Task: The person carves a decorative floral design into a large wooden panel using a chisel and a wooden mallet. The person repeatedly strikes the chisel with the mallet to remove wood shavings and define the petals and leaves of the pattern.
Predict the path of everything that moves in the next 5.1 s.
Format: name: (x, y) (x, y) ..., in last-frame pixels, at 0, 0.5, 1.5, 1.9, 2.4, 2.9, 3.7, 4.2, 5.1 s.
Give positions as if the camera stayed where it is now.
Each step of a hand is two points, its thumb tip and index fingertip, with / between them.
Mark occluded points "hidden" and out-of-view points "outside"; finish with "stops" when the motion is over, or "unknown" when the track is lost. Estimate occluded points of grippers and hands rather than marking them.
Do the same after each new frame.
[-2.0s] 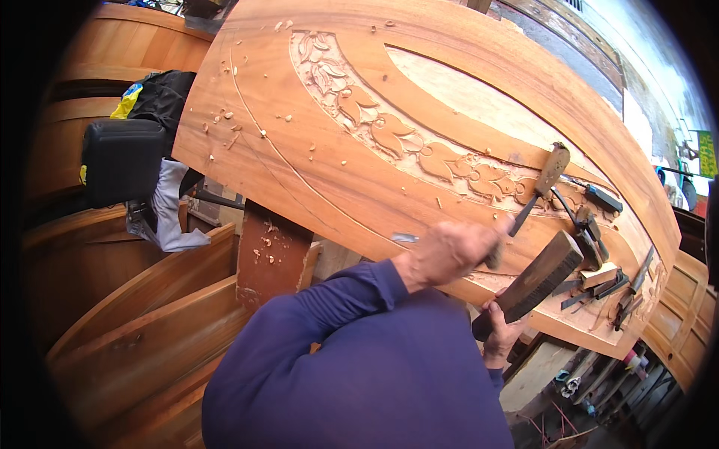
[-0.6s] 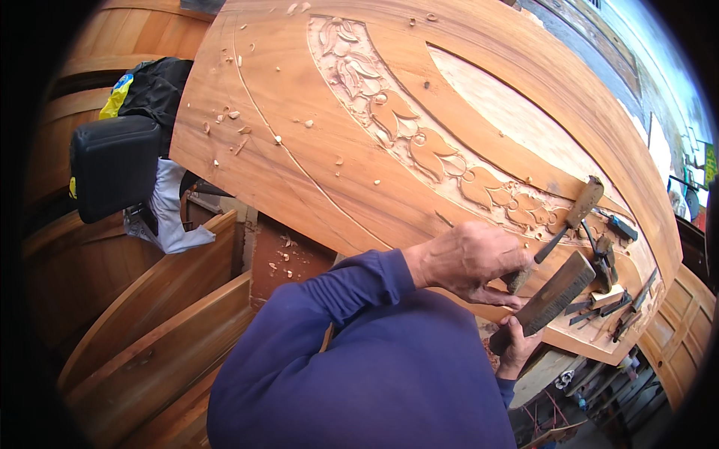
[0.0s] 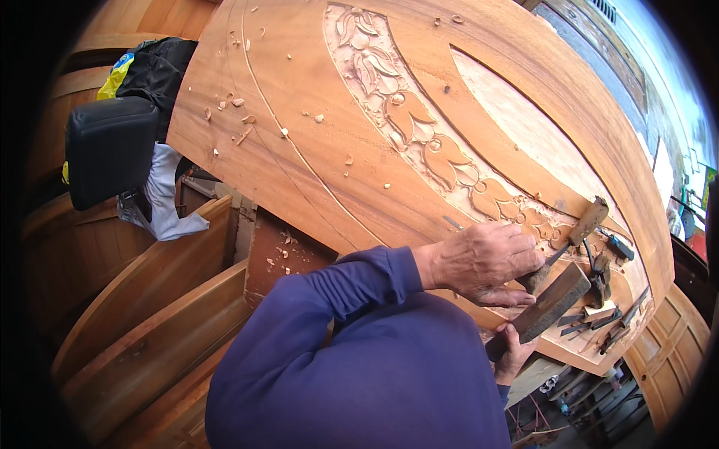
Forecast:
dark wooden block mallet: (545, 309) (543, 309) (544, 309) (543, 310) (547, 312) (552, 319) (553, 317) (565, 329) (570, 332)
gouge with worn dark wooden handle: (506, 259) (501, 276) (432, 250) (438, 251) (435, 251) (436, 248) (484, 263) (537, 295) (567, 243)
left hand: (521, 302)/(539, 262) (516, 302)/(534, 276) (453, 265)/(483, 211) (459, 264)/(484, 210) (454, 267)/(489, 221) (457, 266)/(492, 219) (502, 280)/(517, 260) (547, 310)/(554, 300) (586, 258)/(585, 236)
right hand: (511, 325)/(519, 318) (508, 325)/(518, 317) (512, 325)/(520, 316) (511, 324)/(521, 316) (514, 324)/(526, 317) (520, 325)/(526, 319) (520, 327)/(532, 318) (536, 336)/(547, 327) (544, 338)/(552, 329)

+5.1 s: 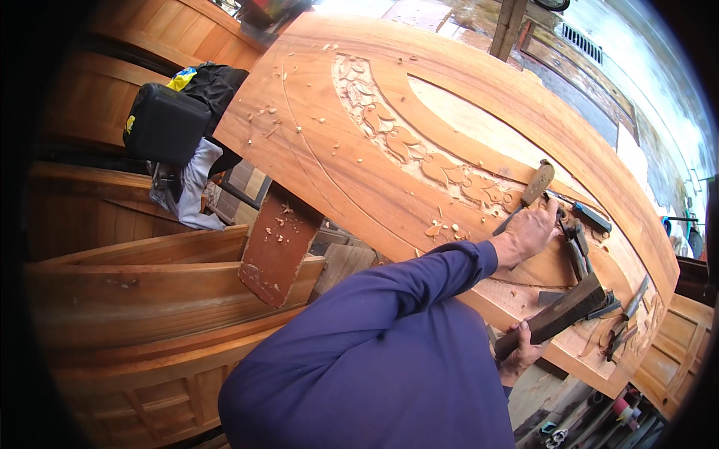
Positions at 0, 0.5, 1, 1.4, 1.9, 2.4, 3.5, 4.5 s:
dark wooden block mallet: (556, 315) (557, 311) (557, 318) (560, 320) (573, 334) (586, 343) (585, 327) (562, 275)
gouge with worn dark wooden handle: (534, 224) (531, 245) (545, 244) (556, 244) (569, 244) stops
flat chisel with light wooden handle: (531, 192) (544, 185) (570, 198) (579, 209) (564, 211) (564, 211) (563, 210) (374, 212)
left hand: (555, 234)/(547, 211) (558, 230)/(558, 184) (575, 236)/(581, 200) (588, 242)/(592, 205) (555, 247)/(566, 210) (467, 315)/(491, 344) (573, 219)/(563, 183) (384, 187)/(373, 187)
right hand: (526, 324)/(536, 318) (528, 318)/(534, 315) (532, 323)/(537, 318) (533, 322)/(540, 317) (549, 324)/(555, 322) (558, 323)/(565, 323) (557, 320)/(561, 315) (521, 293)/(535, 282)

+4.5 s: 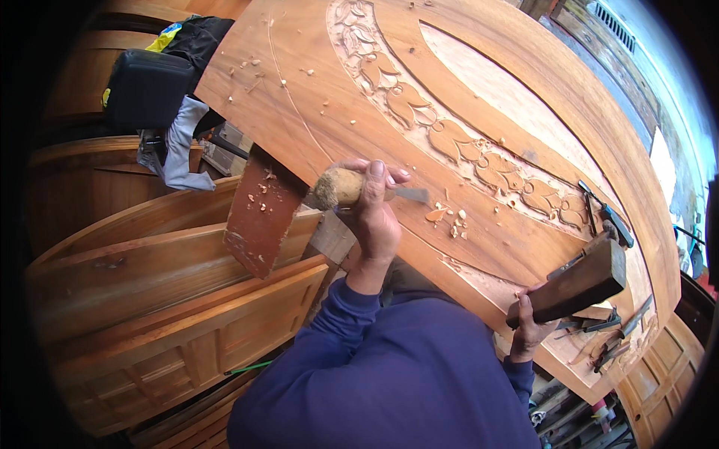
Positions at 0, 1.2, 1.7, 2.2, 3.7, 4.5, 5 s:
dark wooden block mallet: (571, 287) (561, 376) (580, 361) (549, 321) (539, 264) (538, 259) (547, 255)
gouge with worn dark wooden handle: (586, 251) (598, 247) (606, 248) (502, 183) (495, 173) (481, 164) (453, 131)
flat chisel with light wooden handle: (365, 190) (564, 289) stops
left hand: (377, 166)/(364, 163) (598, 279)/(609, 261) (607, 266)/(630, 233) (525, 224)/(522, 192) (513, 212)/(517, 183) (491, 201)/(497, 171) (437, 157)/(457, 121)
right hand: (524, 297)/(541, 287) (538, 363)/(545, 359) (554, 350)/(558, 345) (507, 317)/(522, 309) (488, 255)/(514, 254) (477, 262)/(509, 258) (481, 261)/(519, 263)

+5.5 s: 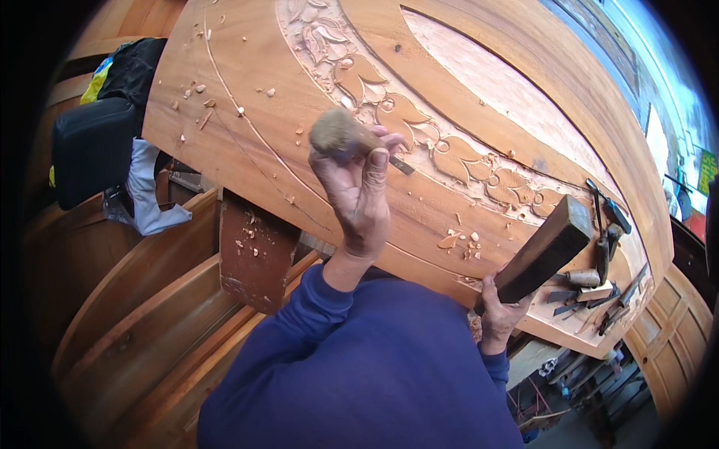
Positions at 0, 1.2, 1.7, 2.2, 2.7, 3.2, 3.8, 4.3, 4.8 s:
dark wooden block mallet: (544, 254) (533, 97) (238, 78) (296, 122) (281, 22) (600, 176) (567, 229) (595, 166) (590, 76)
gouge with worn dark wooden handle: (362, 141) (371, 124) (384, 122) (375, 126) (396, 115) (458, 213) (455, 79) (459, 84) (467, 78)
left hand: (375, 148)/(340, 121) (384, 117)/(361, 110) (397, 122)/(364, 111) (396, 124)/(358, 110) (427, 121)/(392, 106) (474, 217)/(469, 172) (470, 32)/(476, 54) (487, 48)/(485, 61) (502, 69)/(492, 57)
right hand: (485, 280)/(525, 263) (485, 189)/(525, 102) (339, 81)/(262, 61) (353, 68)/(288, 75) (452, 53)/(362, 7) (559, 226)/(594, 184) (518, 266)/(552, 244) (543, 210)/(577, 181) (569, 106)/(575, 54)

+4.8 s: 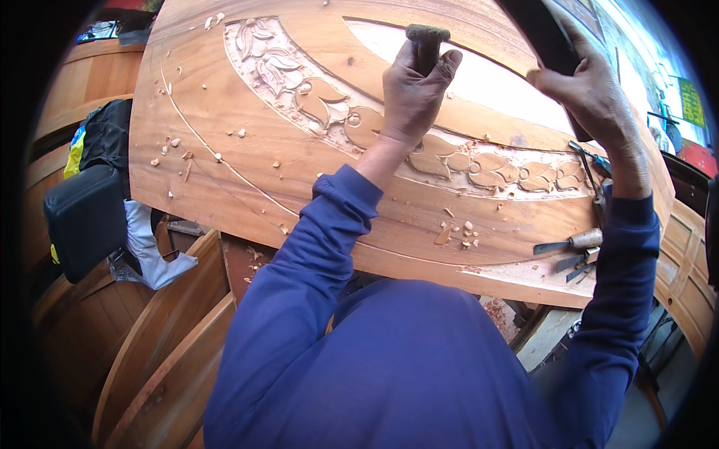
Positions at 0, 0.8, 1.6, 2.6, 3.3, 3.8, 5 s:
dark wooden block mallet: (545, 39) (465, 52) (541, 270) (413, 281) (429, 269) (474, 344) (565, 303)
gouge with worn dark wooden handle: (422, 73) (417, 83) (423, 228) (415, 204) (418, 197) (425, 203) (486, 208)
left hand: (455, 56)/(443, 46) (461, 78)/(447, 63) (437, 264)/(438, 259) (402, 240)/(415, 236) (419, 244)/(417, 230) (432, 241)/(426, 224) (504, 220)/(529, 195)
right hand: (529, 76)/(525, 20) (534, 121)/(523, 45) (482, 294)/(514, 278) (426, 294)/(455, 296) (434, 285)/(464, 298) (450, 280)/(480, 281) (542, 295)/(544, 290)

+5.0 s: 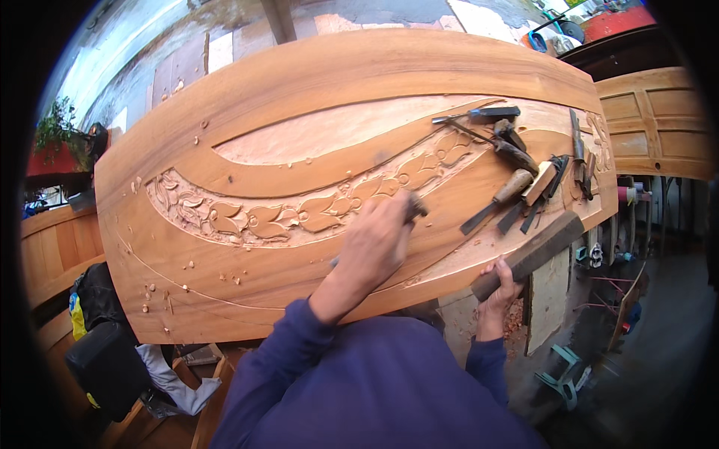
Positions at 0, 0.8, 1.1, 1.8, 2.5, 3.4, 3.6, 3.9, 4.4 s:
dark wooden block mallet: (530, 255) (521, 222) (521, 219) (504, 246) (514, 229) (482, 174) (446, 151) (511, 160) (521, 169)
gouge with worn dark wooden handle: (384, 228) (451, 173) stops
narrow chisel with black and blue handle: (483, 113) (487, 102) (503, 93) (385, 238) (369, 226) (365, 199) (359, 184) (346, 171) (298, 178)
left hand: (405, 227)/(409, 194) (477, 107)/(475, 99) (495, 110)/(498, 89) (425, 258)/(390, 236) (413, 243)/(376, 224) (396, 218)/(375, 193) (389, 193)/(387, 187) (387, 175)/(385, 163) (314, 130)/(326, 130)
right hand: (501, 262)/(504, 257) (494, 247)/(493, 241) (494, 244)/(500, 234) (471, 282)/(487, 239) (470, 270)/(495, 227) (460, 237)/(485, 187) (442, 222)/(462, 160) (469, 216)/(499, 166) (511, 163)/(518, 117)

